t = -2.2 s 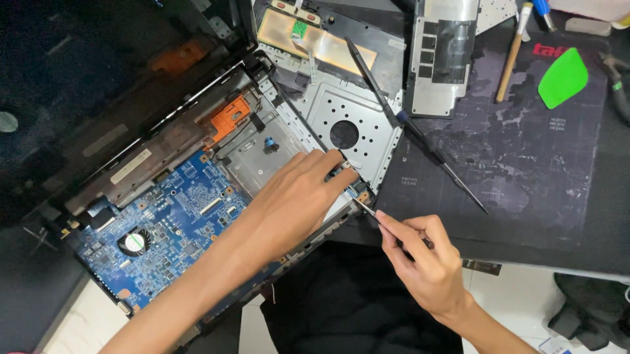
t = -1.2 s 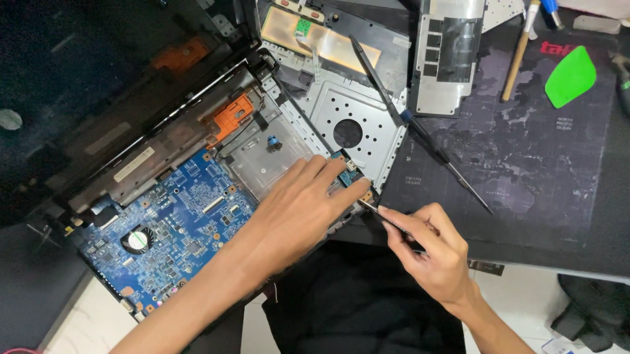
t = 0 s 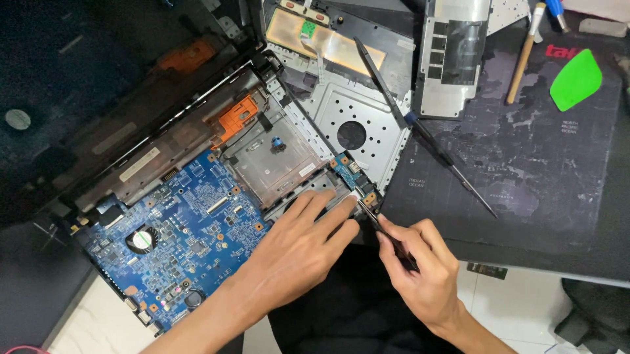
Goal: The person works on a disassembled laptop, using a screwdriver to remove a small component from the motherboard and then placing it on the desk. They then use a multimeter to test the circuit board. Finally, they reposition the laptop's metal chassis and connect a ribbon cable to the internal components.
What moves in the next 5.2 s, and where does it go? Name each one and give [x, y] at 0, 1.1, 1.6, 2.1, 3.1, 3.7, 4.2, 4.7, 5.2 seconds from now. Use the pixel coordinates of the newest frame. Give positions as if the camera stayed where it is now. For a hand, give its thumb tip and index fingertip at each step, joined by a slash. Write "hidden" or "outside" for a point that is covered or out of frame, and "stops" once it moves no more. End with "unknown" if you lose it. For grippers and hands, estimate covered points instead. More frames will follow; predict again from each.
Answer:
metal tweezers: [388, 234] [389, 231] [391, 231] [390, 230] [409, 211] [397, 210] [389, 212] [391, 225] [396, 235]
white ribbon cable: [340, 204] [336, 207] [334, 208] [334, 207] [348, 202] [349, 203] [325, 225] [323, 226] [341, 214]
left hand: [335, 242]/[344, 225] [331, 245]/[340, 228] [333, 247]/[341, 228] [330, 247]/[340, 229] [337, 249]/[344, 231] [340, 234]/[340, 222] [340, 206]/[344, 205] [337, 206]/[330, 200] [334, 221]/[339, 204]
right hand: [382, 236]/[385, 219] [384, 236]/[386, 214] [388, 238]/[389, 214] [386, 237]/[388, 215] [411, 212]/[408, 201] [387, 214]/[385, 187] [408, 219]/[399, 205] [388, 229]/[387, 207] [393, 237]/[394, 217]

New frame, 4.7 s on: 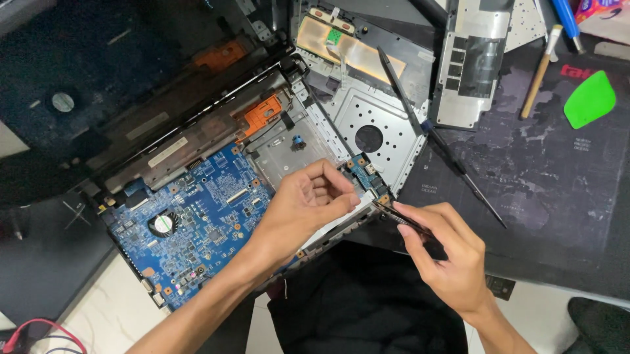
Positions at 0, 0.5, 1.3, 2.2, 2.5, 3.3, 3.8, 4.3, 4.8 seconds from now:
metal tweezers: [406, 222] [411, 232] [404, 232] [404, 232] [405, 231] [399, 233] stops
white ribbon cable: [341, 218] [359, 206] [363, 206] [363, 205] [362, 205] [343, 217] [346, 216] [350, 214] [351, 215]
left hand: [355, 199]/[348, 194] [352, 212]/[358, 196] [359, 231]/[363, 221] [363, 233]/[371, 214] [363, 225]/[371, 205] [355, 225]/[358, 191] [360, 225]/[364, 187] [349, 224]/[364, 189] [349, 225]/[364, 187]
right hand: [402, 226]/[403, 204] [408, 234]/[410, 213] [410, 233]/[412, 222] [408, 230]/[409, 221] [409, 232]/[409, 221] [394, 236]/[398, 215] stops

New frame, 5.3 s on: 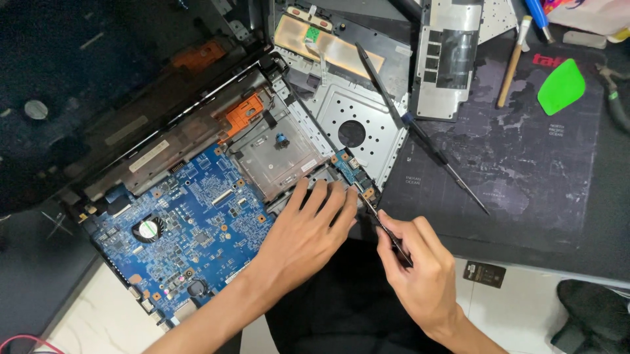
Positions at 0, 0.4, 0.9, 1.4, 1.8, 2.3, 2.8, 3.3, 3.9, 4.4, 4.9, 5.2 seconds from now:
metal tweezers: [384, 227] [384, 228] [383, 226] [383, 226] [384, 226] [382, 226] [380, 225] [382, 224] [383, 224] [408, 219] [390, 186] [388, 184]
white ribbon cable: [337, 214] [337, 214] [337, 213] [335, 212] [349, 195] [335, 204] [337, 204] [351, 196] [354, 197] hidden hidden hidden
left hand: [348, 222]/[350, 187] [349, 222]/[350, 187] [336, 223]/[350, 186] [347, 220]/[349, 186] [343, 218]/[342, 186] [332, 223]/[347, 187] [333, 220]/[348, 184] [347, 221]/[346, 184] [346, 218]/[347, 182] [331, 218]/[346, 180] stops
right hand: [380, 232]/[384, 212] [381, 233]/[383, 213] [379, 231]/[383, 212] [379, 231]/[381, 211] [380, 229]/[383, 212] [377, 232]/[380, 213] [377, 229]/[379, 212] [378, 230]/[380, 211] [379, 230]/[382, 209] [403, 227]/[407, 207] [361, 197]/[387, 187] [361, 194]/[378, 180]

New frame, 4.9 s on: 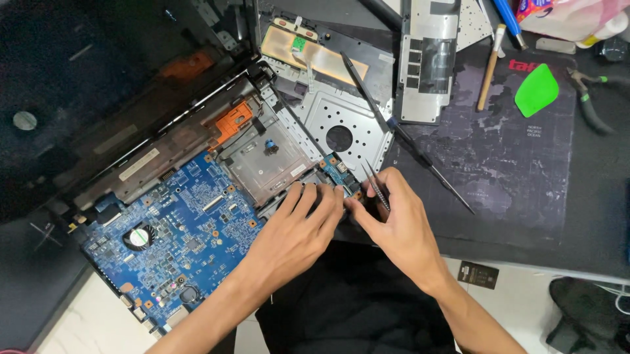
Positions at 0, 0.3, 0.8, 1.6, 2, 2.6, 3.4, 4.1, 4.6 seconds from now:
metal tweezers: [377, 189] [375, 186] [374, 186] [371, 189] [374, 190] [418, 191] [405, 231] [395, 231] [394, 231]
white ribbon cable: hidden hidden [343, 204] [330, 206] [323, 207] stops
right hand: [349, 200]/[374, 190] [349, 197]/[365, 183] [350, 194]/[371, 189] [349, 198]/[370, 187] [351, 201]/[373, 188] [415, 186]/[420, 170] [375, 215]/[391, 213] [366, 213]/[379, 212] [366, 214]/[379, 212]

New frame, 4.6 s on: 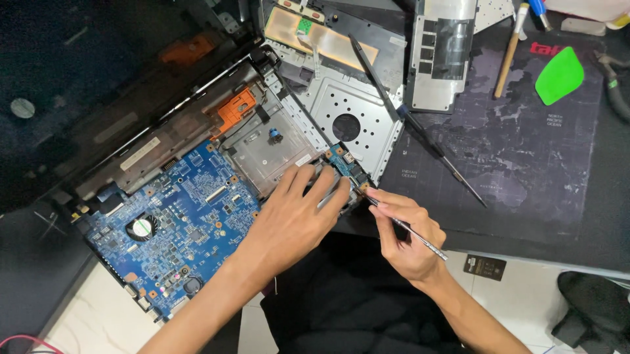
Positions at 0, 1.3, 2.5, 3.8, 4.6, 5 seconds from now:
metal tweezers: [402, 224] [401, 229] [401, 229] [406, 217] [399, 222] [412, 196]
white ribbon cable: [329, 198] [329, 198] [344, 193] [344, 196] [325, 200] [325, 205]
right hand: [372, 206]/[386, 204] [373, 212]/[386, 209] [375, 212]/[385, 210] [373, 205]/[388, 201] [370, 206]/[381, 205] [381, 193]/[397, 181]

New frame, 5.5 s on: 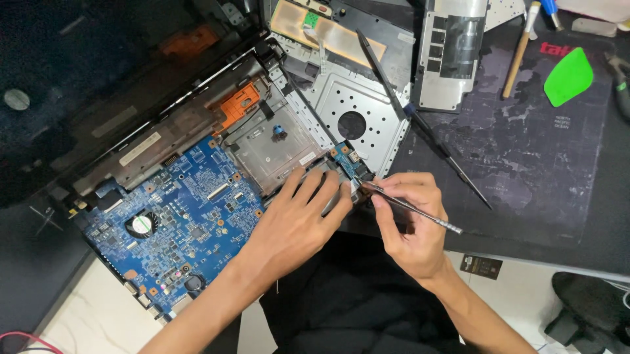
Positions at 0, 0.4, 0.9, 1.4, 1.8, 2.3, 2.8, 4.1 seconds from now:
metal tweezers: [411, 207] [398, 219] [387, 234] [433, 205] [427, 197] [427, 209] [414, 216] [393, 228]
white ribbon cable: [332, 204] [332, 203] [332, 204] [330, 203] [333, 201] [348, 193] [333, 200] [332, 200]
right hand: [377, 199]/[394, 186] [368, 203]/[383, 196] [363, 211]/[368, 215] [397, 198]/[422, 193] [388, 193]/[409, 186] [394, 204]/[413, 197] [383, 204]/[404, 196] [367, 208]/[382, 205]

